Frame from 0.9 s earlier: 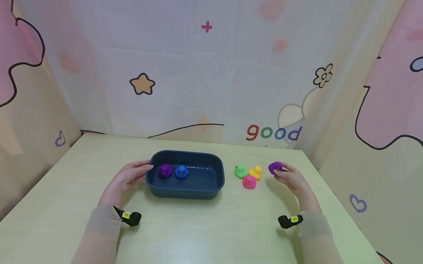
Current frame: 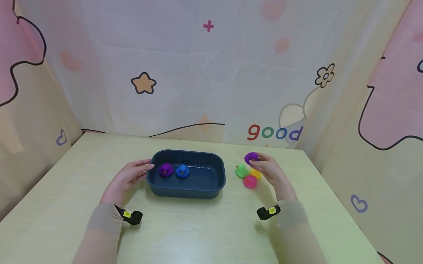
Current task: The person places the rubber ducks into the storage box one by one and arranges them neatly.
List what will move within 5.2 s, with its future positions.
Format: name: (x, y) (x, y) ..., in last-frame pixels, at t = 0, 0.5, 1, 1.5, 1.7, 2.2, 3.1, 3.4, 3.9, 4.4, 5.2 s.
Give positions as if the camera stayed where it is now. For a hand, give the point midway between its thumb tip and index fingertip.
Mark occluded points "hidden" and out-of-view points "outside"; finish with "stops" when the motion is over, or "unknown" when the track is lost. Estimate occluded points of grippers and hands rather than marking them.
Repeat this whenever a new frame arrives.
purple rubber duck: (251, 158) (229, 154) (209, 157) (201, 162) (199, 164) (197, 169) stops
right hand: (251, 155) (230, 152) (211, 155) (200, 160) (200, 163) (198, 167) (201, 169) (205, 165) (220, 157) (249, 152) (256, 164)

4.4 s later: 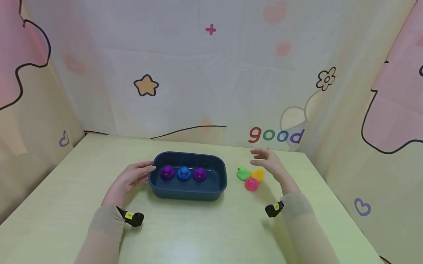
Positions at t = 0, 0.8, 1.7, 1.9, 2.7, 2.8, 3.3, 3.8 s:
yellow rubber duck: (258, 175) (258, 175) (259, 175) (260, 175) (266, 173) (267, 173) (266, 176) (266, 177)
right hand: (250, 155) (258, 167) (258, 170) (259, 169) (268, 168) (268, 168) (268, 172) (267, 174)

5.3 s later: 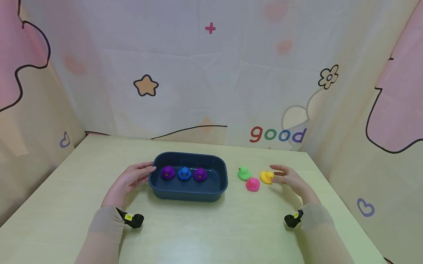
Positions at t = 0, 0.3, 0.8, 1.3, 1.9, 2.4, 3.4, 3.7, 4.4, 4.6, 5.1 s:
yellow rubber duck: (267, 177) (267, 177) (267, 177) (269, 175) (271, 169) (267, 169) (233, 153) (217, 152) (181, 166) (175, 171) (169, 179)
right hand: (268, 169) (267, 172) (266, 173) (266, 171) (269, 164) (265, 164) (234, 150) (219, 149) (183, 163) (178, 167) (172, 175)

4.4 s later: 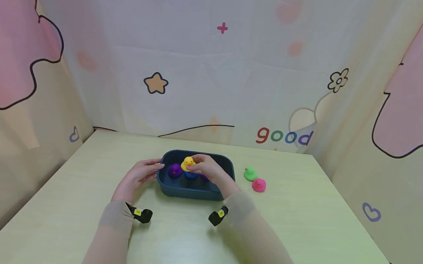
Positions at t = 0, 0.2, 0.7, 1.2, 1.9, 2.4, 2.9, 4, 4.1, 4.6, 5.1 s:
yellow rubber duck: (188, 164) (182, 169) (176, 177) (171, 180) stops
right hand: (191, 161) (186, 165) (180, 173) (175, 177) (177, 180) (181, 177) (202, 167) (261, 165) (261, 166) (261, 172) (259, 177)

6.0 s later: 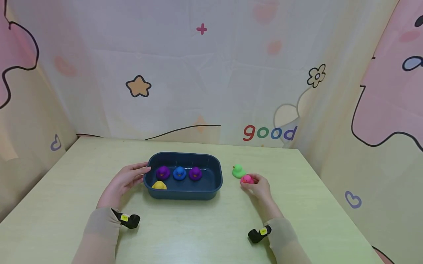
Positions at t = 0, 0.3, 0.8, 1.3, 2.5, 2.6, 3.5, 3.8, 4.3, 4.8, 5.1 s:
pink rubber duck: (247, 181) (248, 178) (255, 174) (257, 175) (248, 164) (244, 161) (195, 162) (187, 168) (183, 175) (180, 180) (176, 183)
right hand: (245, 176) (246, 174) (253, 171) (254, 171) (247, 160) (244, 157) (196, 159) (188, 165) (184, 172) (182, 177) (178, 179)

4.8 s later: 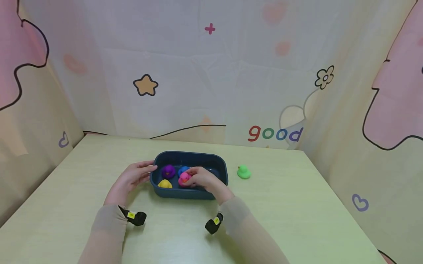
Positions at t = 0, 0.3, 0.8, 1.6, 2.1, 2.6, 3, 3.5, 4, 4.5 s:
right hand: (187, 176) (184, 178) (185, 180) (189, 181) (200, 170) (224, 156) (241, 154) (245, 161) (243, 164) (242, 165)

